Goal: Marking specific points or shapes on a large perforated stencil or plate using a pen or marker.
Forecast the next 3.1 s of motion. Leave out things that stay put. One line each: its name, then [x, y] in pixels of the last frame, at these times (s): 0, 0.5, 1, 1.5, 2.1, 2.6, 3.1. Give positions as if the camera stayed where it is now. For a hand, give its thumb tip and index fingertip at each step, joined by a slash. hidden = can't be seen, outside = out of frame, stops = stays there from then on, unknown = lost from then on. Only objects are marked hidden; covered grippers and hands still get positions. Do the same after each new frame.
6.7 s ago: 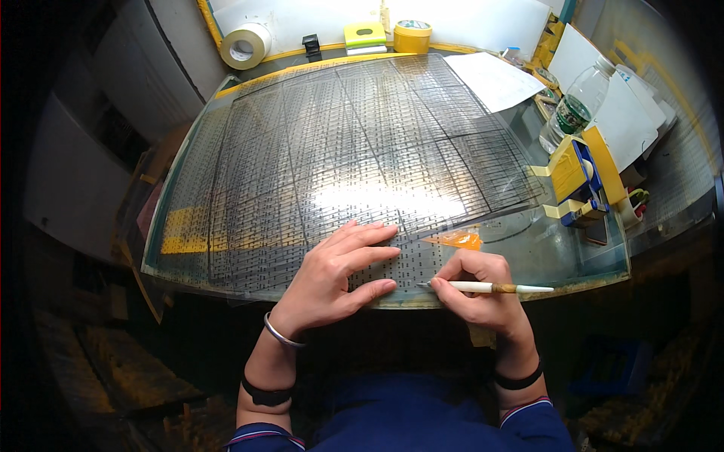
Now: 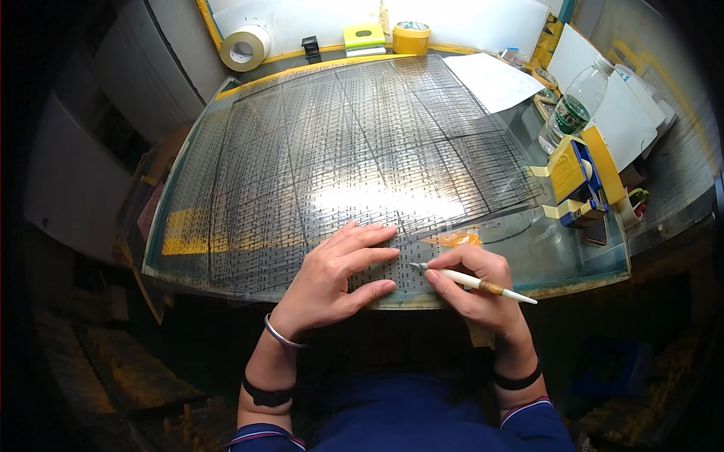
right hand: [431, 275]/[436, 269] [436, 275]/[441, 275] [435, 273]/[441, 269] [430, 289]/[436, 285] [432, 295]/[433, 289] [433, 274]/[435, 261] [433, 290]/[434, 282]

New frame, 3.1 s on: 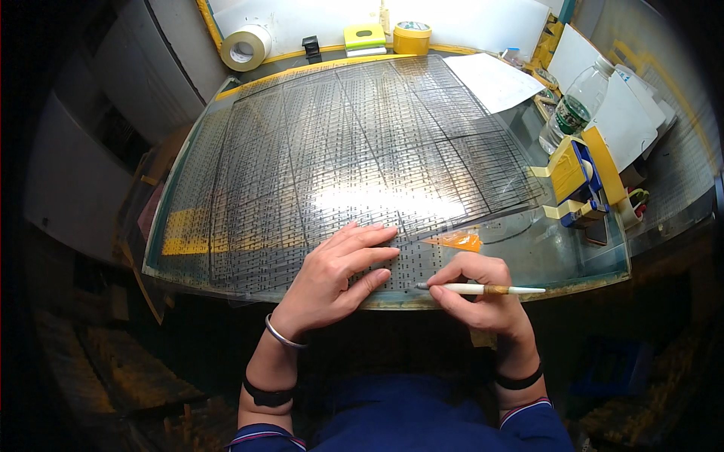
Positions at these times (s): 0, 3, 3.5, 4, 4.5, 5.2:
white pen-style craft knife: [481, 289] [471, 294] [470, 296] [468, 303] [475, 283] [480, 282]
right hand: [433, 291]/[435, 283] [430, 292]/[428, 278] [430, 296]/[427, 281] [429, 298]/[426, 287] [437, 273]/[438, 264] [437, 276]/[438, 268]

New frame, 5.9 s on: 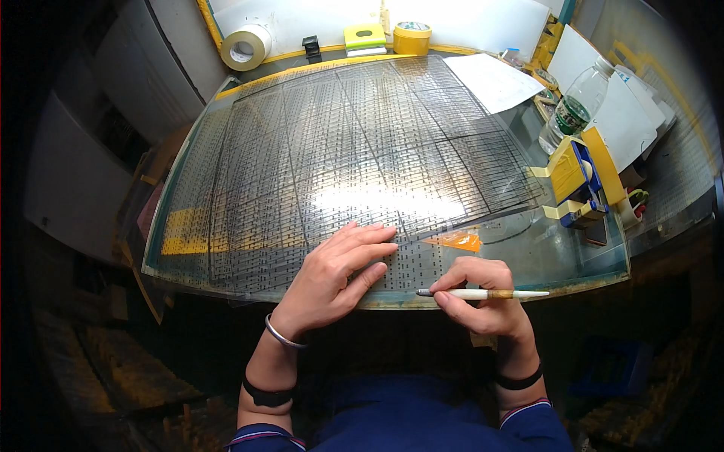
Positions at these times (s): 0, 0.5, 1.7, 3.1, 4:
white pen-style craft knife: [482, 294] [456, 291] [442, 302] [517, 266] [527, 268]
large transparent stencil sheet with black marks: [322, 168] [322, 168] [322, 168] [351, 177] [351, 174]
left hand: [383, 269]/[395, 248] [354, 240]/[354, 202] [261, 285]/[240, 243] [312, 328]/[325, 311] [328, 331]/[329, 292]
right hand: [438, 297]/[438, 291] [428, 288]/[416, 279] [409, 316]/[413, 283] [486, 250]/[487, 243] [497, 243]/[499, 239]

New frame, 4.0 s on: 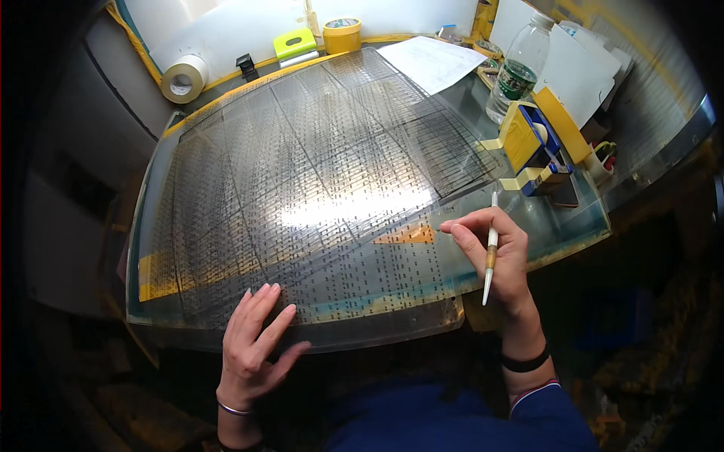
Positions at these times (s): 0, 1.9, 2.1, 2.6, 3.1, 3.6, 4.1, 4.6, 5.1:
white pen-style craft knife: [491, 249] [492, 254] [491, 255] [493, 254] [493, 253] [505, 250] [510, 242] [522, 223] [515, 230]
left hand: [303, 347]/[292, 310] [314, 330]/[298, 292] [315, 330]/[299, 292] [319, 332]/[299, 294] [327, 334]/[302, 287] [353, 332]/[338, 292] [243, 324]/[227, 295] [206, 326]/[243, 344] [178, 325]/[190, 315]
right hand: [453, 230]/[455, 225] [454, 238]/[457, 230] [454, 237]/[456, 229] [455, 237]/[457, 231] [456, 237]/[458, 232] [475, 225]/[472, 226] [484, 212]/[475, 204] [492, 200]/[488, 192] [483, 208]/[483, 200]

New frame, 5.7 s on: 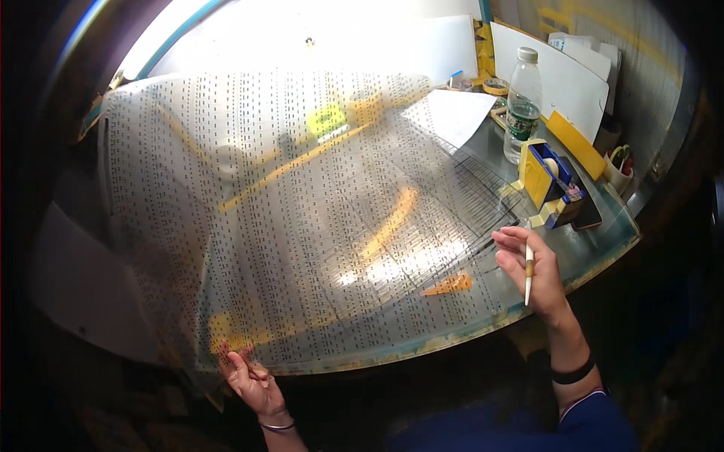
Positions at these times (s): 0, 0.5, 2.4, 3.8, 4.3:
large transparent stencil sheet with black marks: [303, 209] [290, 179] [315, 149] [321, 157] [322, 164]
left hand: [226, 357]/[221, 339] [233, 337]/[227, 318] stops
right hand: [498, 256]/[502, 230] [505, 250]/[515, 214] [502, 266]/[495, 252] [505, 264]/[501, 250] [508, 261]/[504, 247]

